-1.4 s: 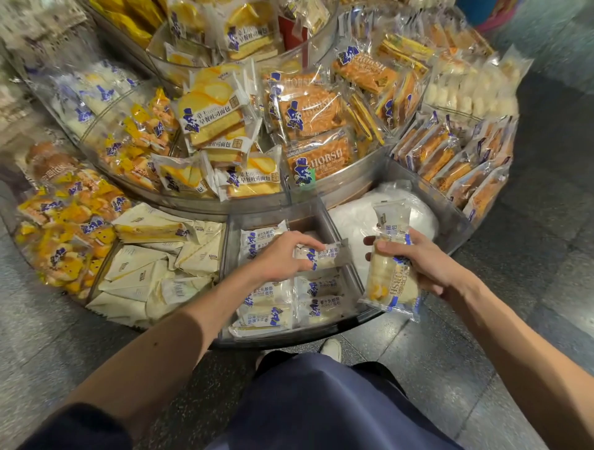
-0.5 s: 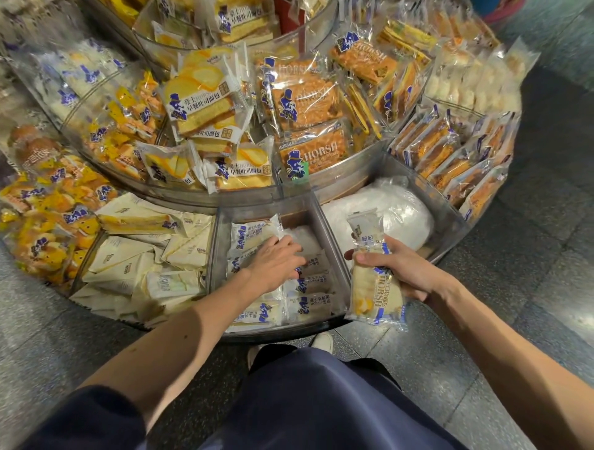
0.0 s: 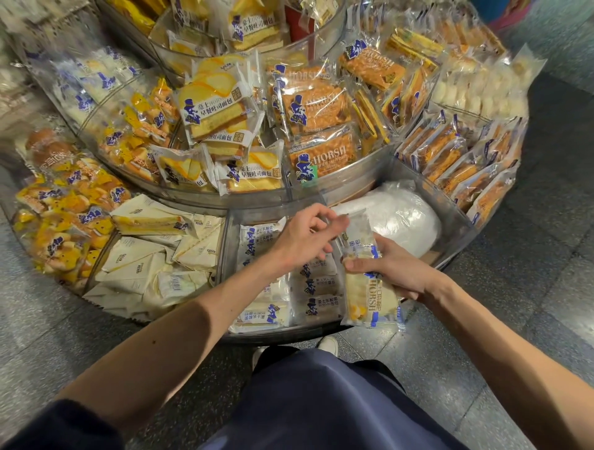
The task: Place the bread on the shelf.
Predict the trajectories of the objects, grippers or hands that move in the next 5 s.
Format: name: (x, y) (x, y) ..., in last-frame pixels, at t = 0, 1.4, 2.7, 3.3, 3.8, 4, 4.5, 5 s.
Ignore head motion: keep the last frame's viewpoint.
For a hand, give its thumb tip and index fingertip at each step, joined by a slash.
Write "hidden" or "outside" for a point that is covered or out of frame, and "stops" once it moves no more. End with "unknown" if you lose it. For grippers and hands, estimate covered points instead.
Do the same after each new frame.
small white bread packet: (356, 232) (309, 242) (313, 247) (313, 247) hidden hidden hidden hidden
small white bread packet: hidden (379, 223) (286, 226) (306, 233) hidden hidden hidden hidden
clear and blue HORSH bread pack: (372, 291) (381, 282) (366, 271) (356, 265) (283, 261) (180, 248) outside outside
left hand: (350, 221)/(340, 221) (313, 244)/(318, 226) (275, 217)/(278, 210) (300, 234)/(295, 230) (288, 262)/(282, 220) (183, 252)/(154, 173) outside outside
right hand: (348, 265)/(344, 248) (364, 251)/(363, 239) (347, 246)/(353, 242) (345, 232)/(350, 238) (263, 217)/(262, 226) (162, 219)/(196, 220) outside outside

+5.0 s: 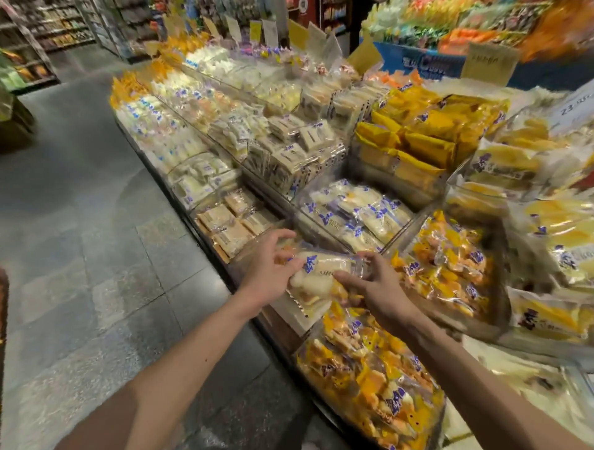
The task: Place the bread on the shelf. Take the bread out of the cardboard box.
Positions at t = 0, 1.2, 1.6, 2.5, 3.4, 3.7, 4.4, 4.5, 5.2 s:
clear and blue HORSH bread pack: (320, 274) (363, 198) (361, 194) hidden hidden hidden hidden hidden hidden
left hand: (303, 258)/(297, 236) (343, 175)/(348, 171) (351, 168)/(353, 166) outside outside outside outside outside outside
right hand: (337, 278)/(348, 259) (347, 183)/(366, 181) (356, 176)/(368, 177) outside outside outside outside outside outside

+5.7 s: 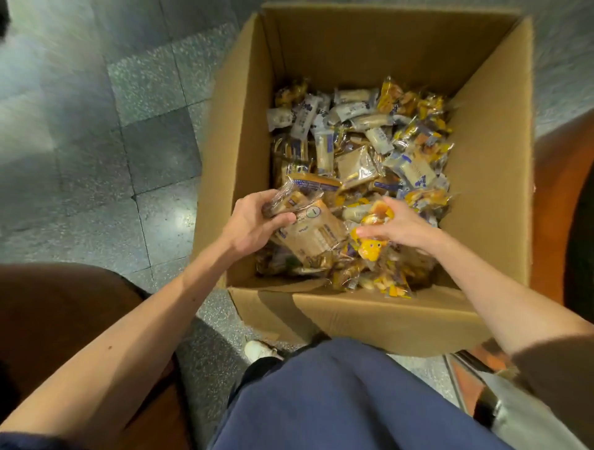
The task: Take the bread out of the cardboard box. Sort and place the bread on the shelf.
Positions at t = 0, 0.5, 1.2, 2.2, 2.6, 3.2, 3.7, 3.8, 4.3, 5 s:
brown toast slice pack: (308, 186) outside outside outside outside outside outside outside outside outside
brown toast slice pack: (311, 232) (64, 363) outside outside outside outside outside outside outside outside
yellow mini bread bag: (371, 234) (211, 334) outside outside outside outside outside outside outside outside
small white bread packet: (356, 212) (162, 301) outside outside outside outside outside outside outside outside
left hand: (293, 215)/(293, 204) outside outside outside outside outside outside outside outside outside
right hand: (353, 229)/(374, 192) (166, 371)/(194, 270) outside outside outside outside outside outside outside outside

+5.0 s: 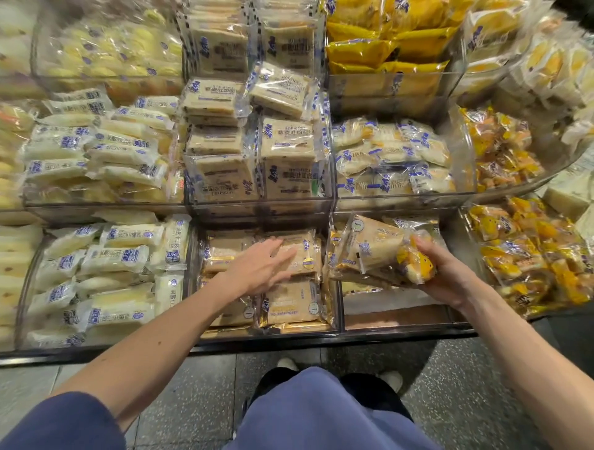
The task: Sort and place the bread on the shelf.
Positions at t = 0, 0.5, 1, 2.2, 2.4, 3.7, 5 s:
brown toast slice pack: (338, 252) (336, 256) (294, 273) (233, 298) (233, 300) stops
brown toast slice pack: (368, 245) (365, 245) (328, 261) (303, 285) (301, 283) (225, 242) (233, 249)
yellow mini bread bag: (415, 262) (418, 263) (381, 275) (351, 291) (349, 288) (356, 273) (340, 262)
small white bread packet: (381, 251) (382, 252) (345, 270) (313, 290) (310, 286) (321, 268) (306, 260)
left hand: (291, 272)/(296, 244) (303, 249)/(302, 234) (288, 266)/(293, 271) (230, 307)/(213, 288) (235, 297)/(224, 285) (218, 266)/(205, 231) (255, 271)/(225, 253)
right hand: (421, 248)/(388, 240) (433, 249)/(395, 241) (397, 271)/(357, 262) (353, 289)/(323, 272) (350, 284)/(322, 268) (359, 267)/(332, 256) (332, 249)/(317, 252)

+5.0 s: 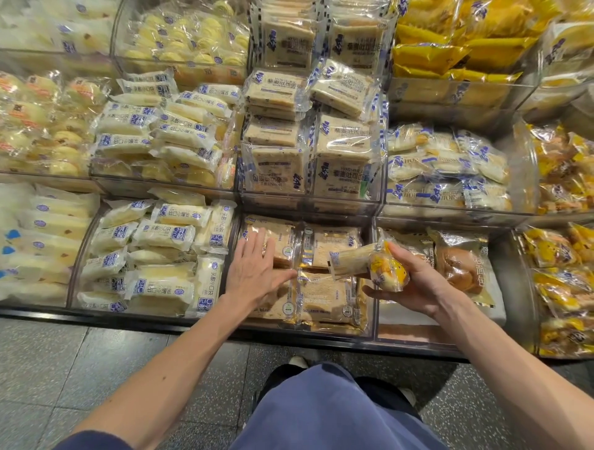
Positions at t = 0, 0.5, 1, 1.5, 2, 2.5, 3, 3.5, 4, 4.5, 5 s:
yellow mini bread bag: (388, 268) (401, 276) (509, 306) outside outside outside outside (557, 127) stops
small white bread packet: (353, 261) (364, 267) (458, 269) outside outside hidden hidden hidden outside outside outside
left hand: (295, 266)/(264, 244) (345, 232)/(347, 254) (437, 267)/(442, 275) outside outside outside (585, 119)/(566, 98) (556, 119)/(538, 105) outside outside outside
right hand: (387, 254)/(361, 255) (408, 263)/(372, 260) (541, 269)/(489, 278) outside outside outside outside (579, 120)/(577, 121) outside outside outside

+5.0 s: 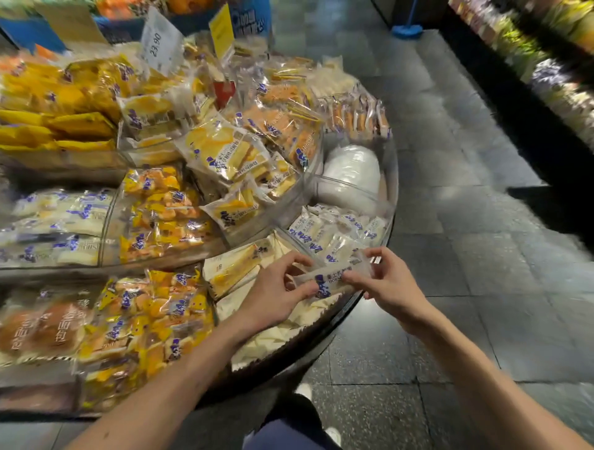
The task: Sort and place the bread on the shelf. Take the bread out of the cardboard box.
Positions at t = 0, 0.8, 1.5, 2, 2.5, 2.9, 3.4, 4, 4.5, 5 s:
small white bread packet: (332, 276) (318, 203) (303, 215) (335, 185) hidden hidden hidden hidden hidden hidden
left hand: (317, 284)/(316, 266) (318, 216)/(308, 209) (292, 232)/(289, 230) (320, 233)/(323, 248) outside unknown
right hand: (341, 278)/(357, 261) (326, 208)/(325, 204) (316, 216)/(307, 215) (358, 228)/(347, 223) outside outside unknown

